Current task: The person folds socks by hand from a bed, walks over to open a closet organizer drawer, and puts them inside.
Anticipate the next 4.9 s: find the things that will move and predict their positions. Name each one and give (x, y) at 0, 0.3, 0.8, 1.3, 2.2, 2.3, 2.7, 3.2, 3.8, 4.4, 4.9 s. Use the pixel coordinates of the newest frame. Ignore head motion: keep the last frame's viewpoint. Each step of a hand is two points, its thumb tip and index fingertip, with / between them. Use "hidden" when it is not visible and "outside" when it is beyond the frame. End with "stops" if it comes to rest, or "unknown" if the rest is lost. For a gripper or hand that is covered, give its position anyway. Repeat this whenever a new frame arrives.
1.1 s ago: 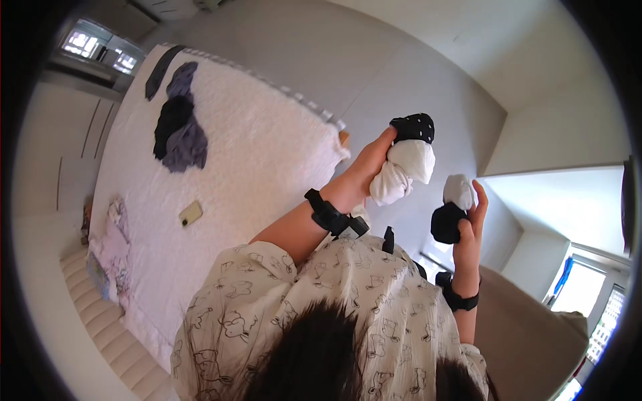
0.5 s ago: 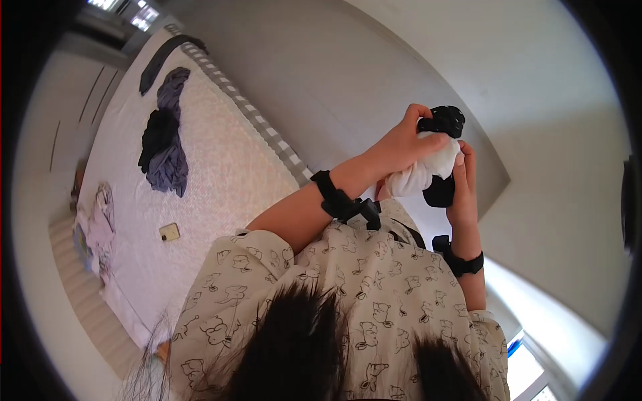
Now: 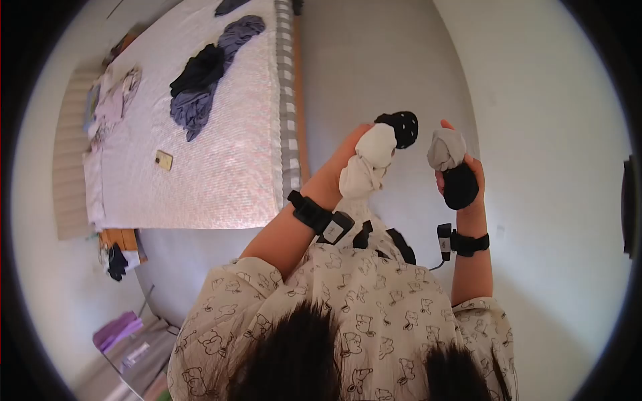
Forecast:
bunch of white and black dotted rolled socks: (376, 150) (361, 59) outside outside outside outside outside outside outside outside outside
bunch of grey and black rolled socks: (453, 168) (415, 59) outside outside outside outside hidden outside outside outside outside
left hand: (374, 131)/(388, 141) (350, 38)/(365, 45) outside outside unknown
right hand: (468, 164)/(443, 133) (428, 44)/(411, 47) outside outside unknown

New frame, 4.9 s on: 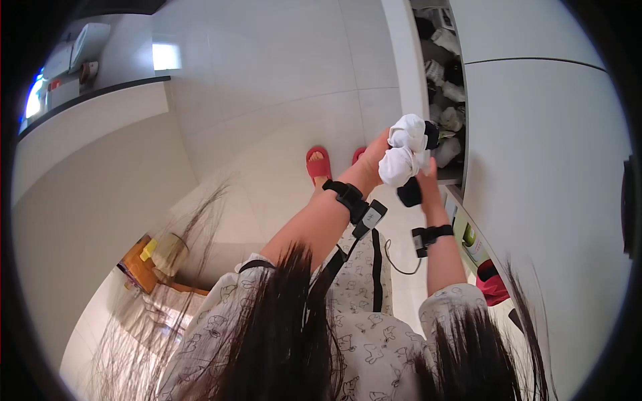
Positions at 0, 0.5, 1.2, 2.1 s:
bunch of white and black dotted rolled socks: (406, 148) (428, 107) hidden hidden
bunch of grey and black rolled socks: (409, 190) (371, 222) (377, 219) outside
white closet drawer: (431, 95) (413, 92) (393, 84) hidden
left hand: (397, 127)/(411, 132) (391, 119)/(392, 116) (241, 243)/(249, 237) outside
right hand: (413, 170)/(426, 157) (361, 200)/(367, 173) (368, 209)/(378, 174) outside

